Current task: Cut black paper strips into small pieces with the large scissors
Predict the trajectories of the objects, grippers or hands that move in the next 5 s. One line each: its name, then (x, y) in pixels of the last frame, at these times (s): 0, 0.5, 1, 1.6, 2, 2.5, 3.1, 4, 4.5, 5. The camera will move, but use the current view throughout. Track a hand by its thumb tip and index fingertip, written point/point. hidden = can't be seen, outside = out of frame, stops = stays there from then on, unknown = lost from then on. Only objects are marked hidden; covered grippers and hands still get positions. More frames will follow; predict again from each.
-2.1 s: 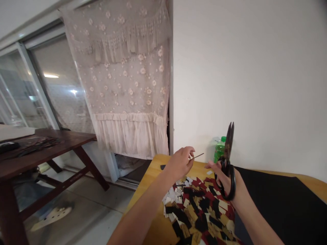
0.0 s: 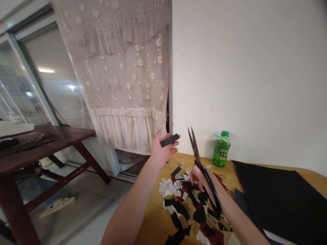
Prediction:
large black-handled scissors: (200, 165) (189, 175) (187, 176) (187, 176) (190, 175) (191, 170) stops
black paper strip: (170, 140) (167, 140) (167, 140) (168, 140) (175, 144) (180, 146) stops
left hand: (164, 128)/(170, 138) (161, 127)/(169, 136) (160, 128)/(171, 135) (159, 130)/(174, 134) (166, 132)/(178, 139) (170, 134)/(182, 142) (170, 135)/(183, 143) stops
right hand: (192, 167)/(194, 179) (181, 179)/(188, 194) (179, 180)/(187, 194) (179, 179)/(188, 193) (181, 176)/(189, 191) (184, 172)/(190, 187) (185, 175)/(188, 184) (184, 176)/(186, 183) (185, 175)/(184, 182) (185, 175)/(187, 184)

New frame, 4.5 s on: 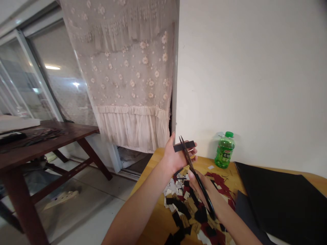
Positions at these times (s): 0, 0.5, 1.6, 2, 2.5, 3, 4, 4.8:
large black-handled scissors: (194, 170) (194, 170) (193, 170) (193, 170) (193, 171) (194, 171) (196, 171) (206, 166)
black paper strip: (184, 146) (184, 146) (184, 146) (184, 146) (183, 146) (182, 149) (184, 153) (190, 157)
left hand: (175, 134)/(187, 142) (175, 134)/(188, 142) (175, 134)/(188, 142) (175, 134)/(187, 142) (175, 134)/(187, 142) (175, 138)/(184, 145) (180, 146)/(189, 146) (188, 150)/(188, 151)
right hand: (188, 174)/(187, 181) (187, 174)/(190, 183) (185, 173)/(193, 184) (185, 174)/(195, 184) (186, 173)/(195, 185) unknown

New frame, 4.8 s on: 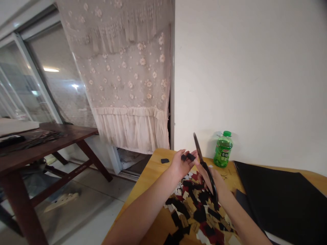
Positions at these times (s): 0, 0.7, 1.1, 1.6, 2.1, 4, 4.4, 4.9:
large black-handled scissors: (204, 165) (218, 159) (220, 158) (221, 158) (221, 158) (208, 163) stops
black paper strip: (188, 157) (191, 158) (195, 160) (195, 161) (195, 160) (189, 172) stops
left hand: (186, 150)/(187, 151) (191, 156)/(188, 152) (196, 159)/(194, 154) (196, 161)/(193, 154) (196, 162)/(193, 154) (197, 155)/(204, 171) (196, 155)/(201, 170) (196, 154)/(202, 168)
right hand: (194, 162)/(201, 178) (198, 161)/(210, 169) (203, 159)/(212, 168) (203, 159)/(213, 167) (203, 161)/(213, 167) (196, 173)/(204, 173) (194, 174)/(205, 173) (194, 169)/(205, 171)

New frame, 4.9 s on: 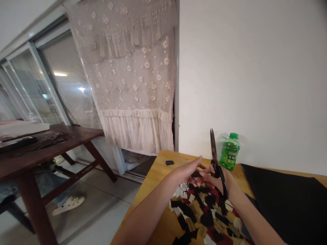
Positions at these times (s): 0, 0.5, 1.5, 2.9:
large black-handled scissors: (216, 164) (232, 160) stops
black paper strip: (196, 174) (210, 167) (171, 158) (171, 162)
left hand: (202, 157)/(209, 171) (206, 171)/(205, 166) (169, 159)/(169, 158) unknown
right hand: (201, 172)/(212, 174) (210, 166)/(226, 170) (211, 163)/(224, 169) (210, 164)/(225, 171)

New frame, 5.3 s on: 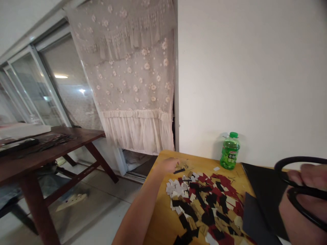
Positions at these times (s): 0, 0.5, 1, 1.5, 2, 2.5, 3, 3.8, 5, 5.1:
large black-handled scissors: hidden (259, 154) (245, 156) (236, 159) (240, 160) (199, 173) (194, 175) stops
black paper strip: hidden (190, 150) (210, 155) (200, 162) (200, 161) (166, 138) (183, 147) (186, 149) stops
left hand: (176, 171)/(181, 167) (185, 153)/(189, 142) (208, 155)/(206, 144) (191, 138)/(209, 148) (190, 138)/(208, 148) (153, 124)/(169, 130) (171, 130)/(187, 137) (173, 131)/(191, 138) stops

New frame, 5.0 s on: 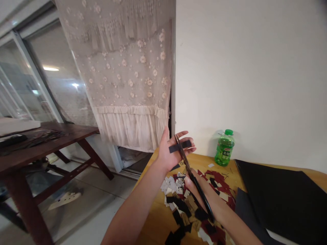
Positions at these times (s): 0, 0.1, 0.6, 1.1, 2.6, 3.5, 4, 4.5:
large black-handled scissors: (190, 171) (190, 172) (190, 171) (190, 171) (190, 172) (193, 171) (200, 163) hidden
black paper strip: (180, 146) (180, 146) (181, 146) (180, 147) (180, 148) (181, 154) (182, 157) (183, 157)
left hand: (167, 126)/(187, 133) (167, 127)/(187, 133) (168, 127)/(187, 134) (168, 127)/(187, 134) (171, 135)/(184, 140) unknown
right hand: (183, 177)/(182, 181) (183, 177)/(183, 181) (184, 175)/(184, 181) (184, 172)/(188, 184) (183, 172)/(194, 185) (186, 169)/(194, 182) (193, 165)/(201, 180) unknown

